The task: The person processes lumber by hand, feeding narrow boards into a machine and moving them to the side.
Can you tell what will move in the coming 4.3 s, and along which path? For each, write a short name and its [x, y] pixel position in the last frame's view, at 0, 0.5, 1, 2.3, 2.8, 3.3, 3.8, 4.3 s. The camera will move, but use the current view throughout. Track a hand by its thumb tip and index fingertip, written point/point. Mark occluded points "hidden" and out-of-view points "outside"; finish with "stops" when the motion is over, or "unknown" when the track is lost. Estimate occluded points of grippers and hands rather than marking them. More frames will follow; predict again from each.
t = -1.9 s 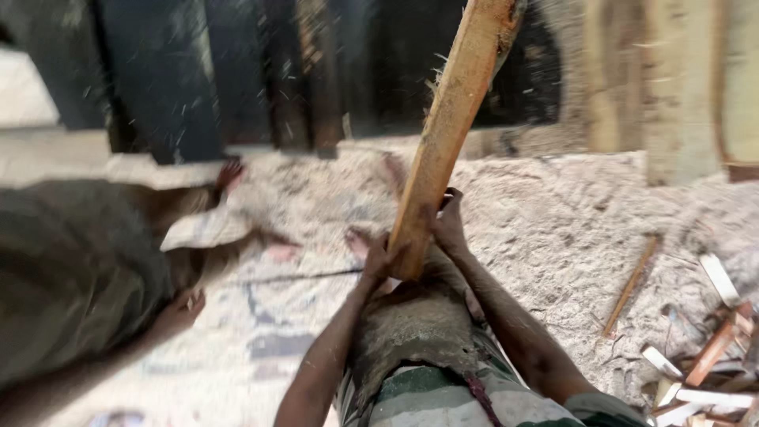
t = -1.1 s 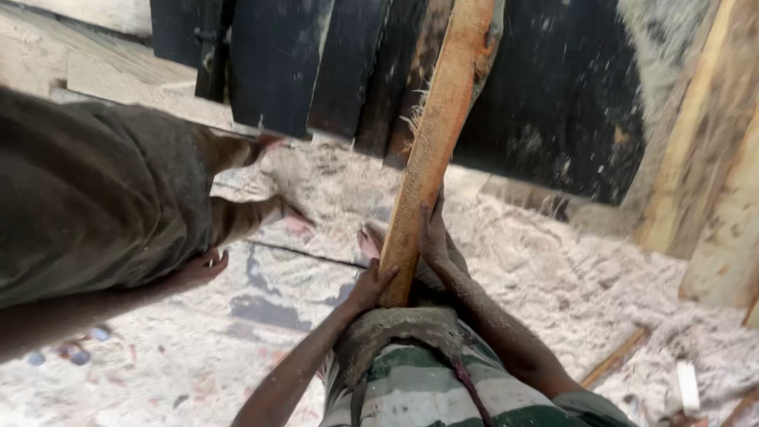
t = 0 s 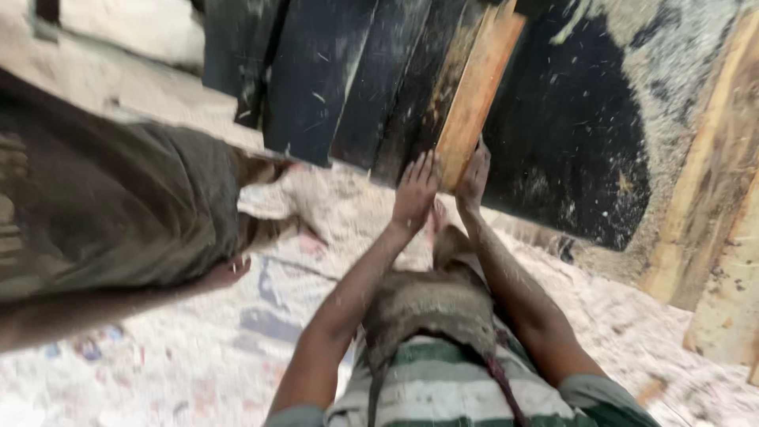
orange-brown board with bark edge: [484, 77] [477, 61] hidden [512, 176] [486, 142] [476, 67] [489, 64] outside
left hand: [429, 190]/[436, 159] [442, 123]/[446, 94] [389, 224]/[392, 207] [431, 289]/[428, 277] [427, 269]/[424, 247] [466, 165]/[442, 116] [438, 182]/[440, 154] [465, 72]/[466, 41]
right hand: [476, 155]/[478, 140] [498, 83]/[496, 71] [545, 25]/[548, 19] [443, 233]/[488, 213] [423, 207]/[472, 185] [452, 98]/[500, 78] [467, 156]/[471, 140] [507, 41]/[505, 35]

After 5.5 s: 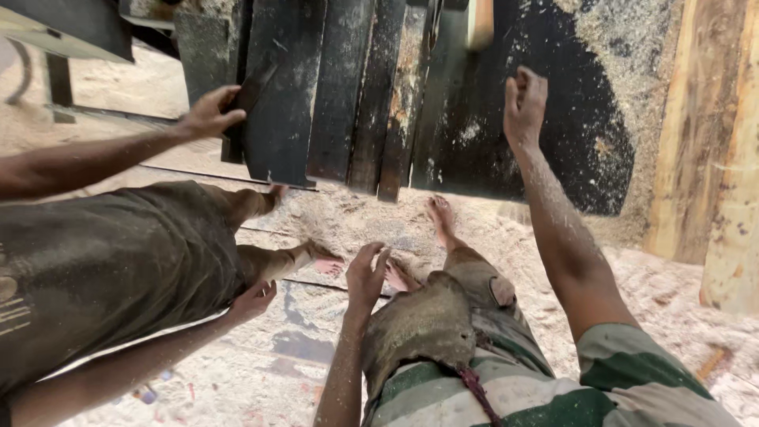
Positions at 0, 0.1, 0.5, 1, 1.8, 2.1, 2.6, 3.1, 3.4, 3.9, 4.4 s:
orange-brown board with bark edge: [480, 21] [480, 21] [445, 159] [412, 156] [438, 50] [434, 41] [520, 88] outside outside hidden hidden
thin pale yellow-green board: hidden hidden hidden hidden hidden hidden outside outside outside [626, 168] [455, 148]
left hand: [388, 252]/[383, 244] [398, 253]/[393, 246] [442, 275]/[432, 264] [418, 280]/[419, 272] [456, 158]/[415, 117] [448, 167]/[418, 134] [452, 156]/[413, 120] [485, 230]/[476, 204] [529, 267]/[530, 248] [540, 260]/[533, 253] [437, 291]/[433, 290]
right hand: [511, 78]/[520, 69] [497, 79]/[514, 66] [449, 202]/[461, 201] [407, 218]/[440, 192] [432, 88]/[468, 66] [427, 136]/[450, 109] [470, 135]/[485, 107] outside outside [517, 312]/[520, 290] [432, 207]/[459, 186]

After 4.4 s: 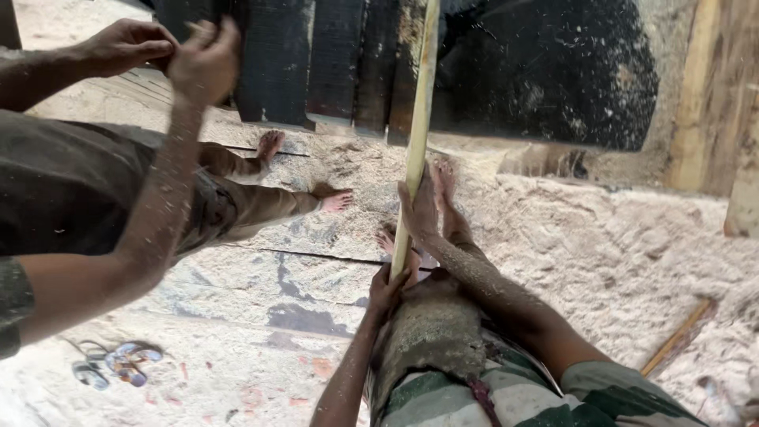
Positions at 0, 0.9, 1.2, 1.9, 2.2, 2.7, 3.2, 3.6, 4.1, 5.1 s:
thin pale yellow-green board: [420, 119] [407, 24] outside outside [406, 15] [369, 13] [369, 13] hidden hidden hidden
orange-tan board with flared end: outside outside outside outside outside outside [574, 157] [453, 189] [354, 187] [367, 77]
left hand: [407, 272]/[403, 270] [405, 168]/[369, 141] [391, 144]/[377, 116] [390, 43]/[364, 27] [413, 82]/[371, 44] [470, 196]/[458, 174] [472, 226]/[469, 218] [401, 330]/[399, 305] [347, 313]/[346, 303] [379, 133]/[347, 98]
right hand: [397, 186]/[426, 161] [384, 82]/[419, 64] [388, 87]/[412, 77] [561, 61]/[564, 57] [726, 205]/outside [710, 196]/outside [498, 230]/[527, 213] [440, 260]/[451, 243] [359, 253]/[382, 224] [402, 65]/[420, 50]

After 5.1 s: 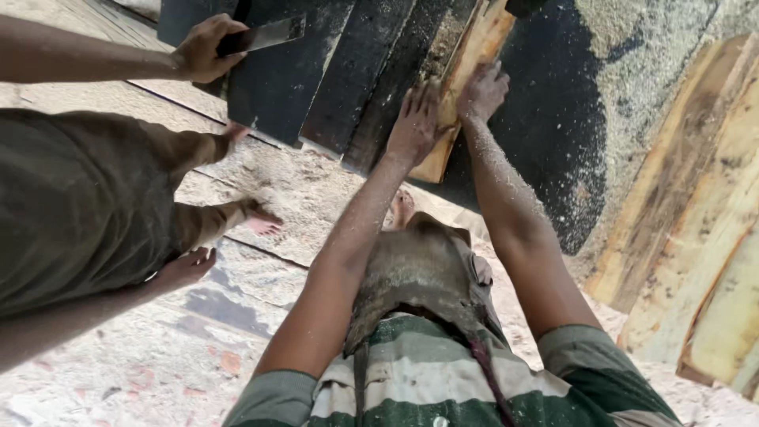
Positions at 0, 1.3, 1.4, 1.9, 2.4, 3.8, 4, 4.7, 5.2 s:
orange-tan board with flared end: [471, 71] outside outside [446, 159] [409, 182] [436, 83] [444, 37] [459, 44] [415, 149]
left hand: [454, 127]/[438, 84] [363, 208]/[373, 190] [347, 227]/[348, 215] [371, 263]/[358, 245] [351, 294]/[352, 283] [374, 205]/[351, 171] [335, 239]/[322, 221] [335, 242]/[326, 231] [348, 309]/[353, 291]
right hand: [481, 75]/[498, 68] [518, 220]/[540, 203] [513, 213]/[532, 201] [425, 159]/[474, 141] [376, 187]/[431, 170] [442, 144]/[441, 113] [470, 77]/[464, 40] [486, 81]/[499, 75] [358, 222]/[403, 203]

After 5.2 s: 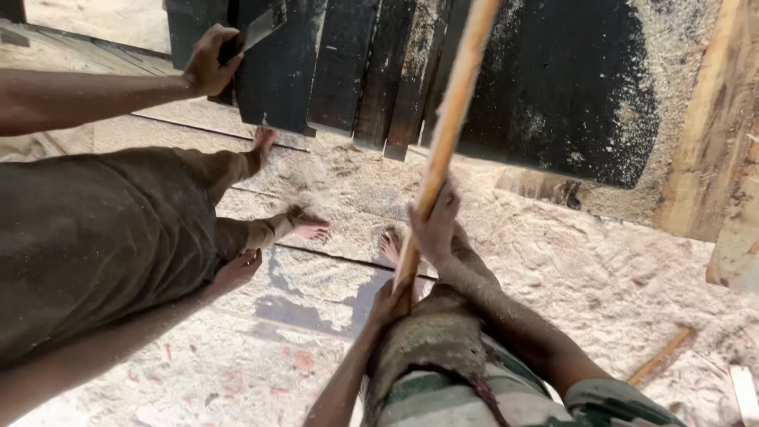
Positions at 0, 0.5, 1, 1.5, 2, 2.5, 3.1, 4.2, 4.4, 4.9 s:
orange-tan board with flared end: [451, 125] [443, 107] [459, 38] [462, 30] [462, 30] [462, 30] [474, 155] [440, 62] [442, 45] hidden
left hand: [412, 292]/[414, 275] [408, 267]/[389, 248] [445, 124]/[431, 82] [457, 103]/[404, 61] [379, 198]/[349, 173] [386, 242]/[367, 224] [434, 284]/[406, 272] [445, 117]/[413, 90] [448, 62]/[413, 33] [426, 172]/[389, 142]
right hand: [409, 203]/[449, 177] [405, 174]/[445, 148] [437, 55]/[479, 33] [536, 178]/[553, 158] [506, 80]/[532, 46] [521, 66]/[566, 42] [421, 225]/[460, 217] [441, 42]/[458, 39] [487, 155]/[492, 137] [675, 210]/outside

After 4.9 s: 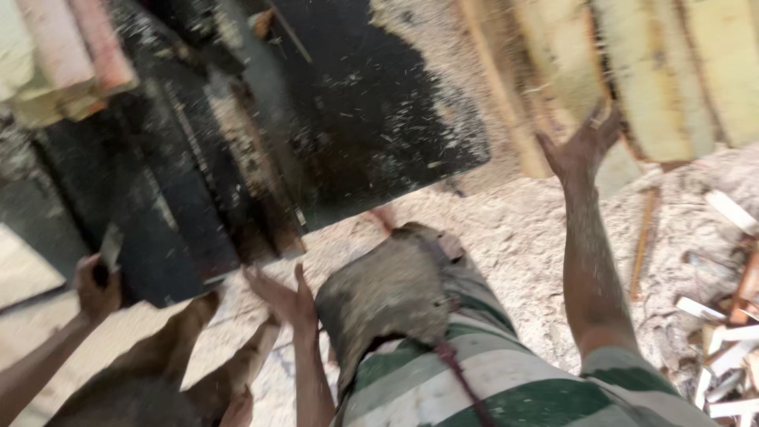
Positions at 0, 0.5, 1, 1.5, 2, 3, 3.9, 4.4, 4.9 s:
pale board with wavy orange edge: [567, 77] [468, 75] [342, 192] [311, 186] [269, 146] [254, 93] [253, 61] [323, 166] [291, 191]
left hand: [304, 265]/[251, 266] [340, 235]/[320, 223] [382, 307]/[369, 306] [348, 298]/[351, 302] [308, 236]/[269, 223] [278, 179]/[244, 165] [317, 348]/[310, 343] [363, 293]/[358, 288] [354, 322]/[359, 315]
right hand: [536, 133]/[603, 98] [439, 118]/[469, 78] [364, 243]/[375, 216] [335, 236]/[346, 208] [297, 164]/[305, 148] [294, 117]/[299, 114] [361, 93]/[363, 84] [321, 241]/[350, 198] [301, 287]/[335, 227]

